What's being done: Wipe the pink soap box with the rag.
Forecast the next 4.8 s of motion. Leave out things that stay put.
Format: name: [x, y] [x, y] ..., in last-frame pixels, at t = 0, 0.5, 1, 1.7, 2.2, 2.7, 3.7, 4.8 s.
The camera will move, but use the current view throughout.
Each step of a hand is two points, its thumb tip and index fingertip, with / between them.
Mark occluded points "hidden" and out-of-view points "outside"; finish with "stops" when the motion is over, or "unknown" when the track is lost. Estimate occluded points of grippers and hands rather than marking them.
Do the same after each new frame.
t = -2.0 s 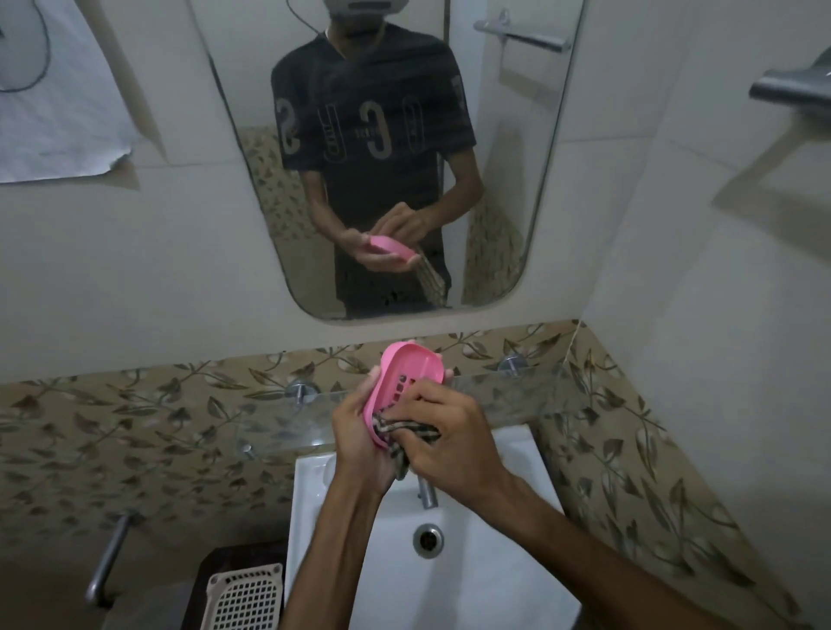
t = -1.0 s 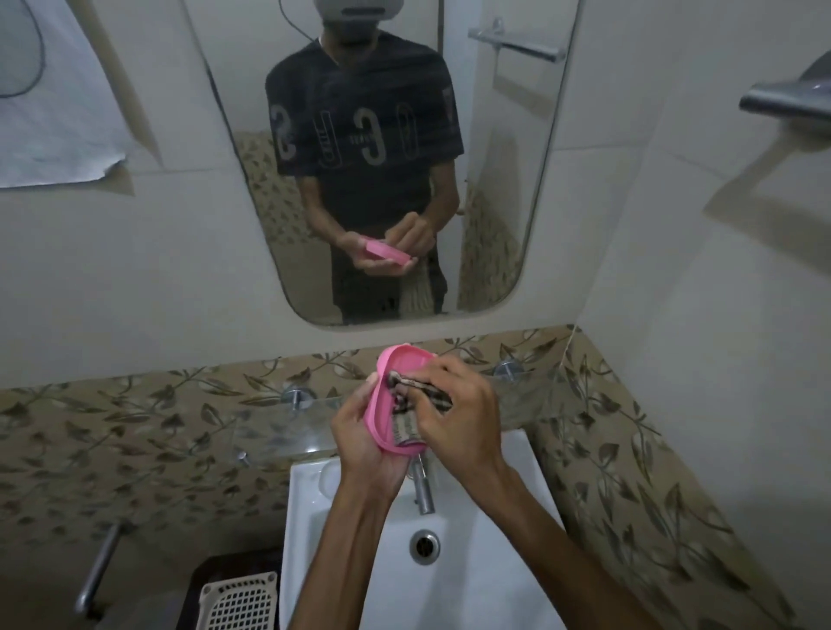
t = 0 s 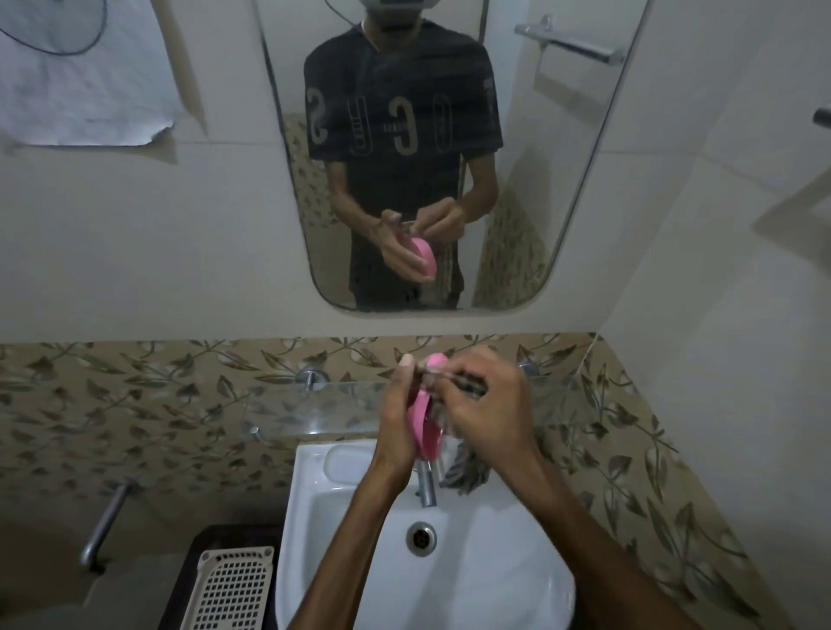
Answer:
striped rag: [460, 448] [476, 410] [458, 449] [460, 405] [475, 466] [470, 461] [466, 424] [487, 450]
left hand: [409, 353]/[453, 363] [440, 378]/[445, 363] [441, 404]/[451, 379] [430, 412]/[445, 403] [432, 412]/[451, 397] [435, 412]/[425, 370] [443, 459]/[449, 368] [450, 452]/[446, 356]
right hand: [435, 379]/[435, 368] [442, 360]/[444, 354] [423, 397]/[426, 387] [425, 396]/[428, 390] [436, 378]/[440, 372] [443, 371]/[440, 374] [437, 397]/[440, 389] [458, 370]/[449, 367]

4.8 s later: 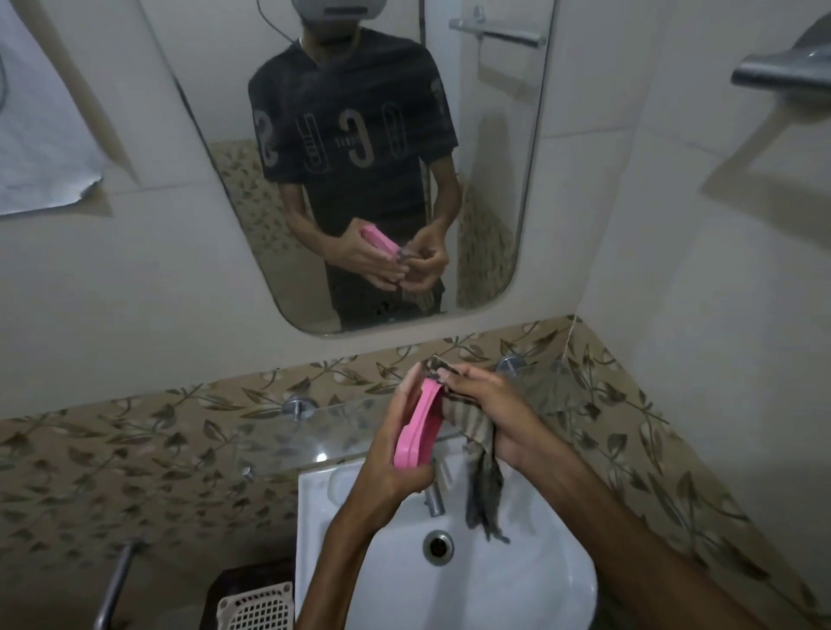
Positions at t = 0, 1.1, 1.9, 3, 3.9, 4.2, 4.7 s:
pink soap box: [419, 425] [411, 455] [401, 452] [425, 401] [424, 412] [408, 426] [382, 408]
striped rag: [478, 455] [447, 434] [458, 482] [419, 476] [478, 395] [476, 440] [458, 455]
left hand: [438, 465]/[421, 367] [429, 457]/[441, 435] [415, 440]/[407, 390] [442, 498]/[420, 389] [430, 473]/[419, 366] [416, 460]/[390, 370] [345, 383]/[408, 375]
right hand: [437, 378]/[429, 377] [412, 434]/[413, 427] [407, 442]/[404, 435] [407, 471]/[399, 462] [432, 333]/[438, 334] [436, 378]/[438, 376] [436, 396]/[435, 392]

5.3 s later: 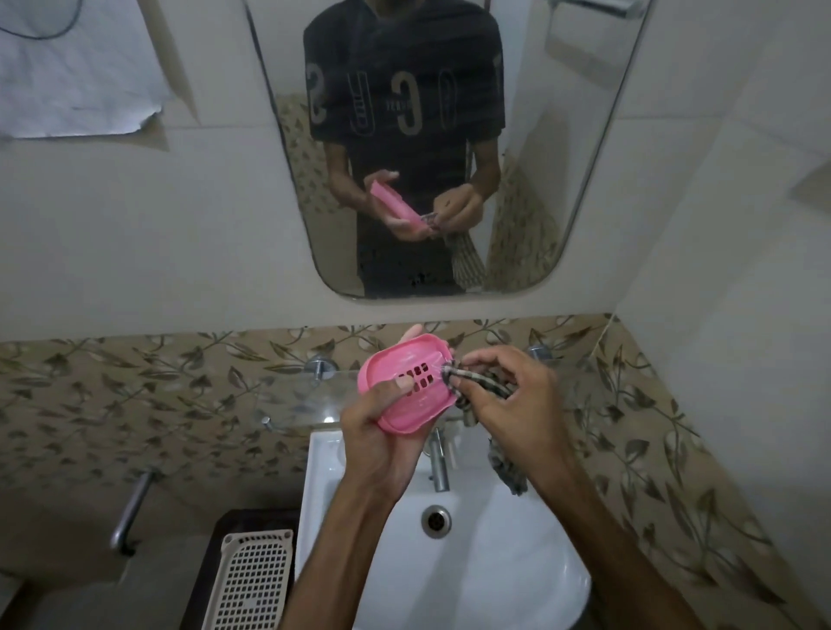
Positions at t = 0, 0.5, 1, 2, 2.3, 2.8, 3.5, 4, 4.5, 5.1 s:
pink soap box: [406, 382] [410, 392] [400, 390] [403, 395] [396, 397] [405, 392] [400, 391] [400, 394] [402, 406] [414, 424]
striped rag: [491, 409] [482, 494] [456, 483] [468, 495] [443, 434] [434, 459] [438, 450] [437, 422] [434, 493] [445, 480]
left hand: [423, 388]/[427, 334] [418, 405]/[434, 368] [397, 386]/[414, 354] [413, 400]/[420, 368] [407, 393]/[410, 358] [390, 383]/[413, 354] [391, 378]/[413, 358] [394, 382]/[416, 361] [408, 400]/[432, 395] [402, 374]/[441, 402]
right hand: [456, 382]/[462, 367] [443, 404]/[440, 394] [434, 396]/[433, 381] [419, 432]/[412, 425] [423, 425]/[418, 418] [411, 439]/[406, 424] [412, 409]/[410, 393] [405, 408]/[403, 390] [404, 437]/[397, 421] [423, 469]/[410, 455]

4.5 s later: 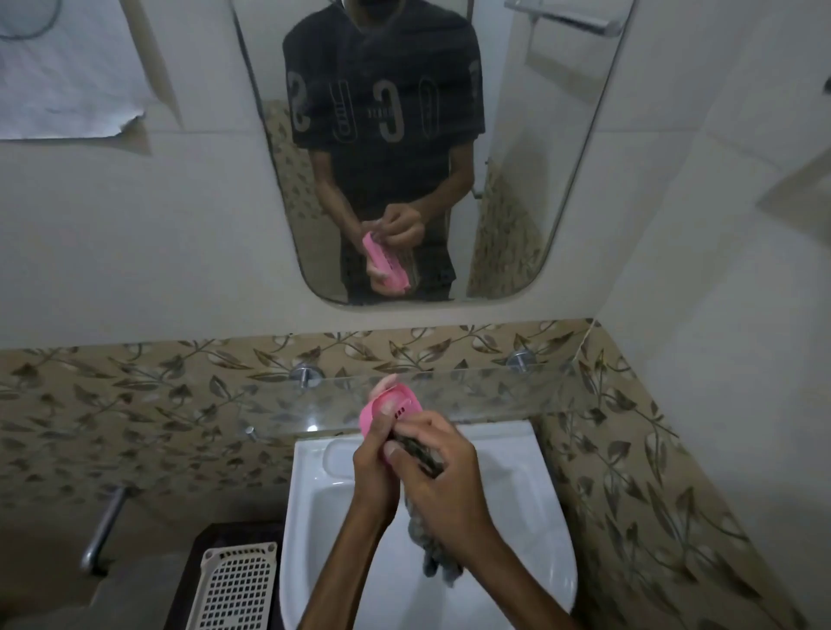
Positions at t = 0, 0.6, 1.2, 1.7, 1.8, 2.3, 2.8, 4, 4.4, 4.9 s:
pink soap box: [391, 413] [402, 431] [408, 417] [393, 412] [394, 414] [410, 416] [404, 420] [389, 401] [377, 390] [393, 436]
striped rag: [423, 500] [434, 486] [445, 444] [419, 431] [425, 465] [447, 438] [422, 491] [409, 495] [392, 449] [409, 445]
left hand: [397, 406]/[420, 401] [390, 380]/[429, 407] [378, 375]/[431, 393] [364, 376]/[417, 386] [357, 375]/[410, 381] [376, 365]/[430, 384] [381, 376]/[417, 385] [352, 372]/[408, 383] [344, 369]/[401, 377] [368, 372]/[401, 369]
right hand: [393, 444]/[385, 428] [412, 476]/[399, 462] [422, 436]/[420, 413] [390, 426]/[391, 412] [395, 464]/[399, 449] [443, 437]/[431, 426] [421, 482]/[410, 479] [388, 444]/[383, 427] [378, 423]/[378, 406] [389, 382]/[391, 377]

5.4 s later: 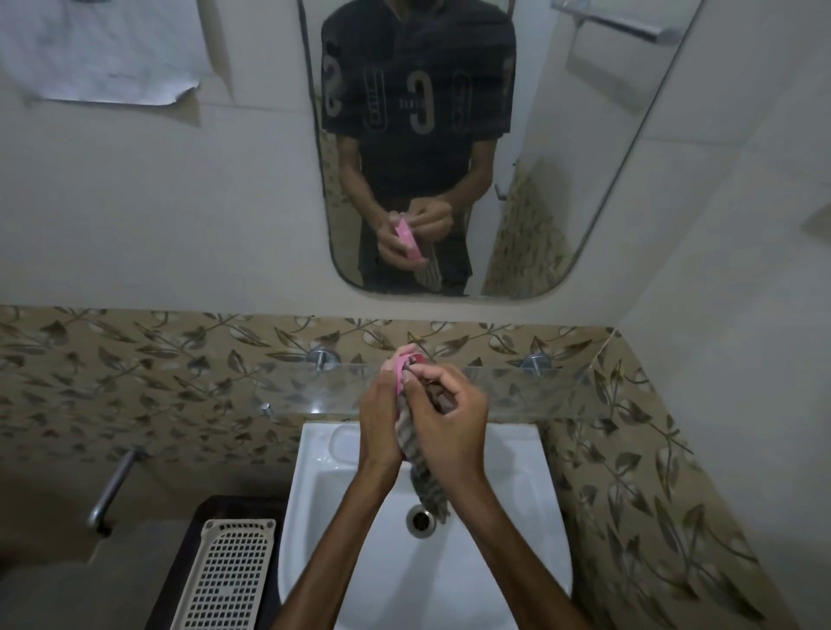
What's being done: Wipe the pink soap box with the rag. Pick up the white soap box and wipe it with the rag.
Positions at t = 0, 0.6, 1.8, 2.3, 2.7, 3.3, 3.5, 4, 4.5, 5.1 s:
pink soap box: [404, 374] [420, 395] [327, 474] [350, 439] [348, 448] stops
striped rag: [418, 455] [432, 537] [375, 485] [399, 539] [422, 540] [456, 509] [458, 481] [450, 489] [435, 471] [439, 491]
white soap box: [344, 443] [344, 443] [352, 444] [389, 483] [406, 481] [396, 442] [410, 423] [431, 397] [431, 402] [429, 413]
left hand: [391, 365]/[414, 352] [423, 385]/[421, 365] [331, 496]/[319, 453] [361, 447]/[365, 437] [377, 457]/[369, 431] [402, 435]/[409, 419] [418, 417]/[422, 393] [436, 410]/[448, 371] [438, 416]/[441, 383] [426, 384]/[436, 377]
right hand: [413, 377]/[410, 366] [425, 442]/[408, 452] [376, 452]/[378, 467] [405, 515]/[398, 524] [425, 521]/[429, 538] [446, 460]/[453, 477] [450, 435]/[449, 435] [432, 410]/[427, 406] [417, 427]/[412, 427] [409, 432]/[409, 428]

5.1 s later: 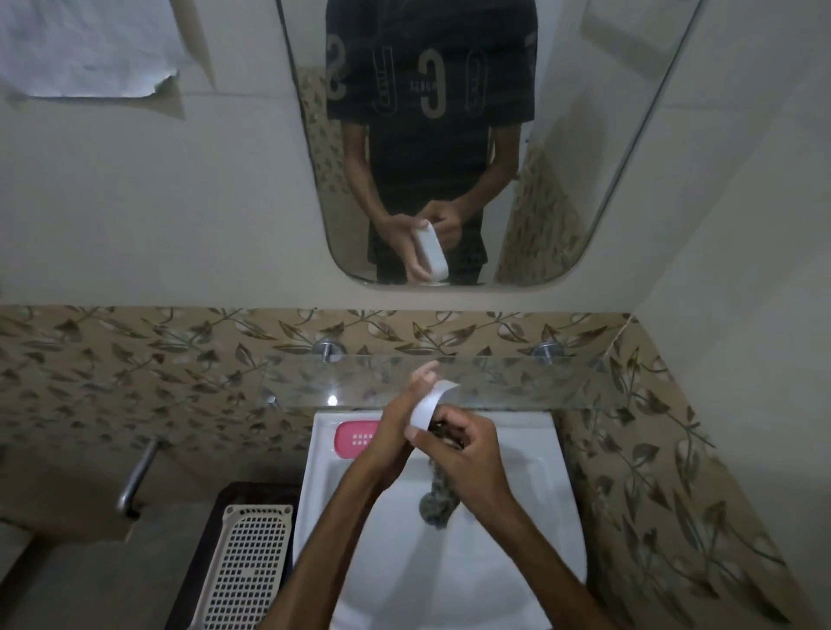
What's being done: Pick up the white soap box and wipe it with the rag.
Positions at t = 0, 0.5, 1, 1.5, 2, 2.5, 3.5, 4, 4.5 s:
striped rag: [441, 487] [459, 502] [444, 506] [449, 502] [435, 457] [442, 519] [456, 481] [457, 485] [459, 522]
white soap box: [431, 408] [417, 421] [431, 411] [420, 415] [426, 389] [411, 412] [433, 412] [422, 393] [430, 385]
left hand: [428, 377]/[440, 369] [418, 376]/[432, 368] [427, 372]/[443, 368] [410, 370]/[425, 361] [423, 372]/[446, 369] [424, 383]/[433, 368] [449, 396]/[423, 367] [425, 370]/[431, 373] [428, 372]/[438, 358]
right hand: [411, 427]/[411, 423] [436, 456]/[415, 450] [417, 432]/[411, 418] [422, 448]/[411, 448] [429, 389]/[428, 376] [421, 458]/[410, 467] [432, 423]/[429, 416] [421, 429]/[417, 412] [426, 430]/[419, 416]

